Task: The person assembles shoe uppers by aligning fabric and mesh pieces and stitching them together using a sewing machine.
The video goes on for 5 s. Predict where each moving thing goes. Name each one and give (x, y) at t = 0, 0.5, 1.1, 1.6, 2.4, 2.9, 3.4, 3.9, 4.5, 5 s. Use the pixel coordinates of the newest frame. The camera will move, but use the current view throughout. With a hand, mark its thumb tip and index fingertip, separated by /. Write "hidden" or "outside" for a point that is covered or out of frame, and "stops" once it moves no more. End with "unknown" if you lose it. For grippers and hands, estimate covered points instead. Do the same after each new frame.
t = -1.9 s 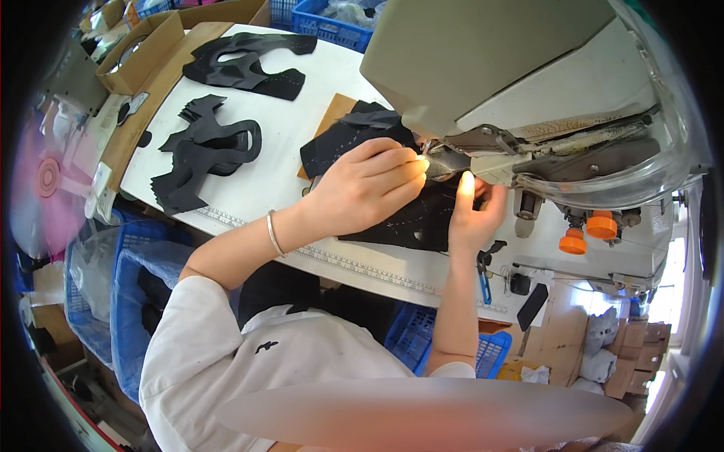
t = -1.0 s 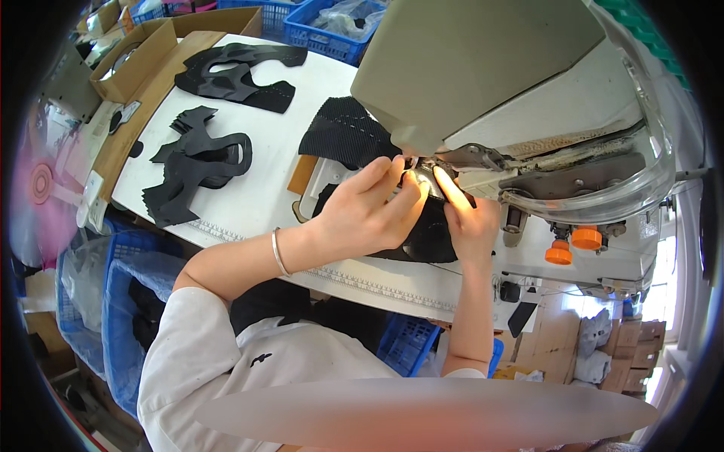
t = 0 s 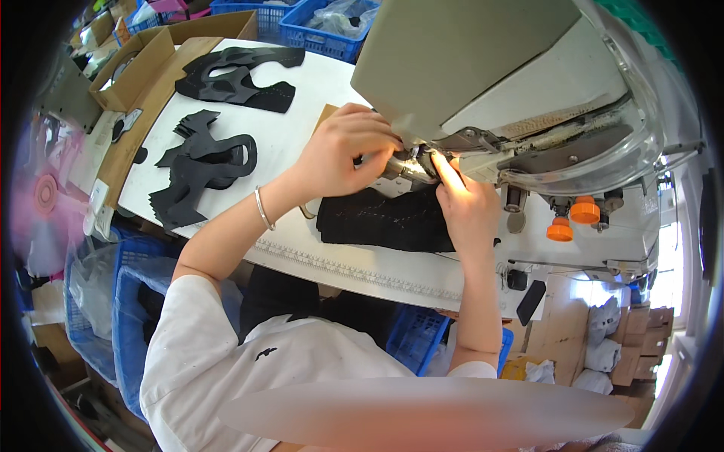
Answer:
stitched black shoe upper: (413, 158) (363, 134) (341, 171) (337, 219) (335, 222) (317, 218) (239, 77) (231, 79) stops
black mesh base piece: (396, 224) (396, 224) (396, 224) (396, 224) (396, 224) (396, 224) (396, 224) (406, 215) (435, 250) (416, 224)
dark gray cut-out overlay piece: (198, 166) (198, 166) (198, 166) (198, 166) (198, 166) (198, 166) (198, 166) (192, 172) (164, 180) (355, 297)
left hand: (383, 154)/(389, 151) (356, 144)/(344, 89) (281, 168)/(274, 137) (300, 219)/(309, 211) (307, 206)/(314, 212) (279, 183)/(291, 186) (202, 79)/(202, 75) (194, 138)/(212, 134) (175, 132)/(189, 121) (333, 237)/(347, 215)
right hand: (449, 186)/(439, 156) (400, 216)/(412, 190) (371, 217)/(368, 215) (383, 239)/(377, 229) (375, 237)/(368, 231) (370, 236)/(360, 218) (427, 236)/(416, 220) (449, 173)/(460, 154) (514, 245)/(521, 233) (432, 186)/(439, 184)

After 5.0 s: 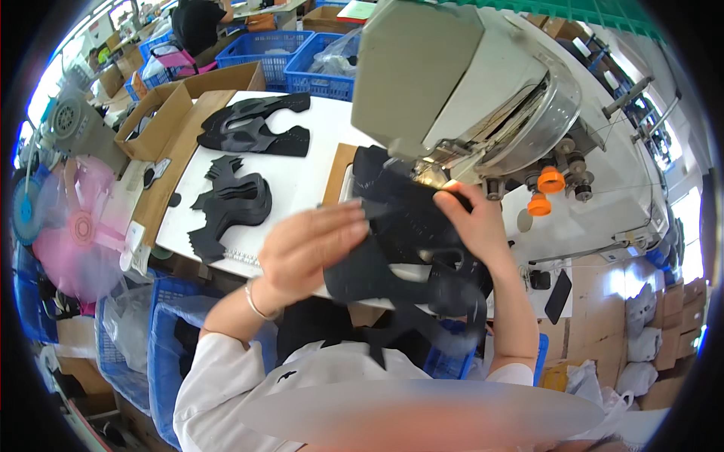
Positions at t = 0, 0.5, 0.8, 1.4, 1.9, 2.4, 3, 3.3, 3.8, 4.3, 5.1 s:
black mesh base piece: (419, 226) (260, 261) (365, 239) (412, 208) (408, 208) (418, 212) (425, 218) (427, 216) (427, 217) (421, 223) (420, 215)
dark gray cut-out overlay piece: (368, 271) (304, 284) (372, 299) (424, 238) (422, 235) (433, 232) (444, 232) (445, 230) (443, 218) (434, 215) (431, 211)
left hand: (354, 245)/(362, 225) (204, 284)/(182, 293) (303, 267)/(297, 251) (383, 229)/(413, 209) (386, 227)/(413, 207) (397, 220)/(416, 201) (418, 221)/(415, 193) (416, 220)/(414, 194) (411, 211)/(417, 197) (400, 202)/(391, 178) (400, 196)/(396, 182)
right hand: (435, 198)/(443, 197) (244, 211)/(251, 197) (378, 211)/(387, 205) (445, 196)/(461, 210) (447, 202)/(455, 199) (452, 200)/(461, 189) (464, 188)/(461, 177) (470, 183)/(471, 174) (458, 229)/(456, 226) (450, 221)/(453, 225) (454, 219)/(476, 212)

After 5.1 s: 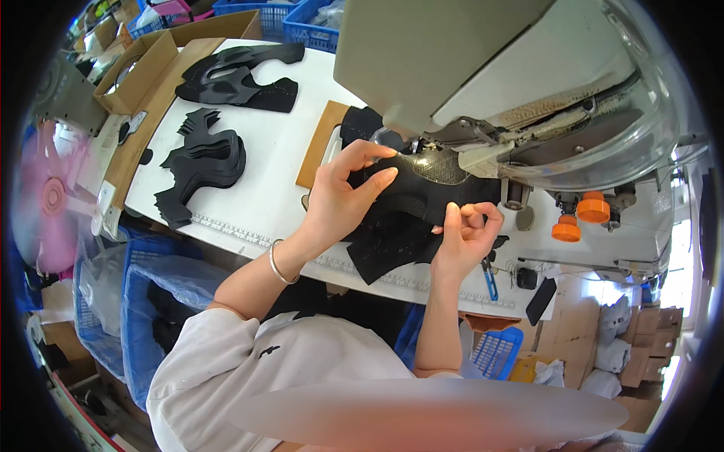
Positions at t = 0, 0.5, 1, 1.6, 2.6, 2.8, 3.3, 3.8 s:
black mesh base piece: (413, 203) (417, 201) (401, 194) (393, 200) (386, 210) (386, 208) (394, 227) (390, 229)
dark gray cut-out overlay piece: (427, 198) (434, 195) (408, 177) (408, 177) (397, 208) (399, 207) (416, 232) (415, 227)
left hand: (391, 172)/(388, 155) (388, 175)/(397, 153) (447, 213)/(438, 186) (423, 211)/(431, 187) (367, 181)/(390, 174) (367, 170)/(390, 165) (396, 217)/(408, 209) (391, 218)/(406, 213)
right hand: (450, 205)/(476, 202) (456, 200)/(478, 192) (464, 191)/(478, 183) (468, 191)/(479, 188) (444, 201)/(451, 192) (443, 222)/(434, 210) (436, 231)/(431, 231) (432, 231)/(431, 233)

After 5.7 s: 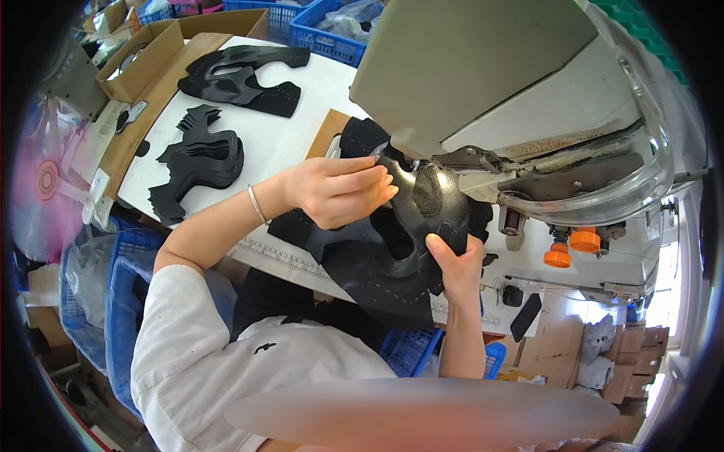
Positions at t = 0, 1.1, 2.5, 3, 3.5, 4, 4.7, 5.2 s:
black mesh base piece: (390, 232) (389, 234) (398, 191) (393, 194) (396, 198) (398, 195) (408, 202) (409, 196)
dark gray cut-out overlay piece: (413, 226) (414, 217) (382, 169) (384, 161) (381, 146) (377, 139) (358, 137) (355, 138)
left hand: (374, 190)/(387, 187) (394, 215)/(399, 181) (356, 217)/(376, 197) (370, 196)/(382, 184) (383, 181)/(387, 169) (385, 186)/(392, 172) (385, 201)/(397, 182) (376, 196)/(395, 176)
right hand: (429, 238)/(427, 236) (424, 222)/(426, 218) (407, 193)/(405, 191) (407, 194)/(400, 211) (412, 193)/(405, 206) (432, 186)/(423, 197) (442, 168)/(449, 165) (386, 205)/(371, 204)

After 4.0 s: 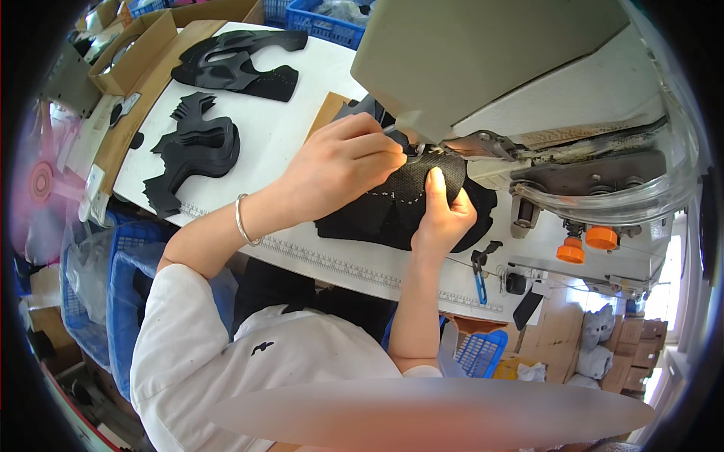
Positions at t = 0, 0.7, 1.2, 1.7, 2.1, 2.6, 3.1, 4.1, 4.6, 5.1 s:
black mesh base piece: (402, 181) (412, 188) (413, 181) (415, 178) (417, 182) (417, 176) (404, 179) stops
dark gray cut-out overlay piece: (379, 122) (358, 120) (356, 121) (349, 119) (350, 121) (345, 117) (350, 107) (352, 102) (351, 97) (346, 98)
left hand: (387, 172)/(396, 157) (388, 187)/(401, 167) (378, 182)/(399, 161) (373, 189)/(395, 166) (384, 188)/(405, 165) (387, 191)/(407, 168) (364, 187)/(388, 170) (361, 175)/(381, 166) (364, 174)/(383, 161) (369, 171)/(388, 162)
right hand: (436, 171)/(428, 182) (447, 152)/(454, 149) (389, 191)/(373, 190) (390, 186)/(376, 184) (402, 189)/(388, 190) (416, 184)/(408, 178) (383, 188)/(377, 179) (373, 183)/(367, 183) (371, 182)/(369, 178) (382, 181)/(373, 184)

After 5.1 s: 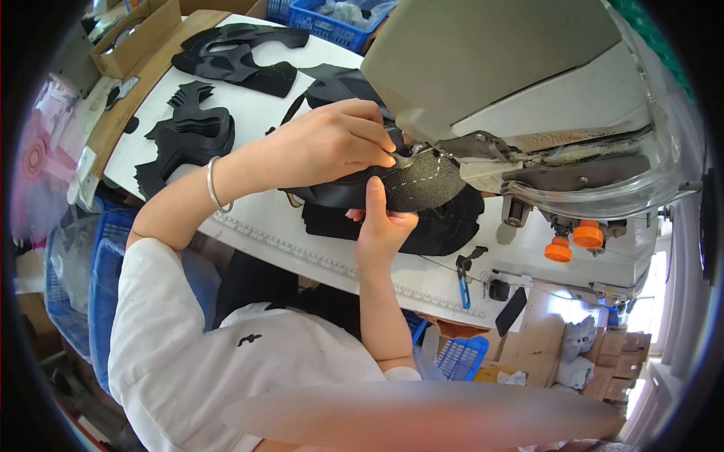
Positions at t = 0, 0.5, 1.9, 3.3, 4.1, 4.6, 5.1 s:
black mesh base piece: (396, 175) (397, 172) (362, 160) (357, 144) (352, 140) (354, 135) (354, 125)
dark gray cut-out overlay piece: (345, 96) (337, 111) (388, 210) (407, 208) (401, 212) (408, 214) (412, 209)
left hand: (362, 168)/(382, 161) (373, 170)/(392, 162) (365, 171)/(395, 167) (367, 208)/(389, 211) (369, 205)/(385, 205) (372, 196)/(387, 197) (379, 183)/(394, 180)
right hand: (374, 179)/(365, 183) (390, 184)/(379, 196) (431, 172)/(430, 191) (438, 217)/(440, 229) (435, 212)/(426, 221) (446, 211)/(439, 223) (449, 201)/(443, 210)

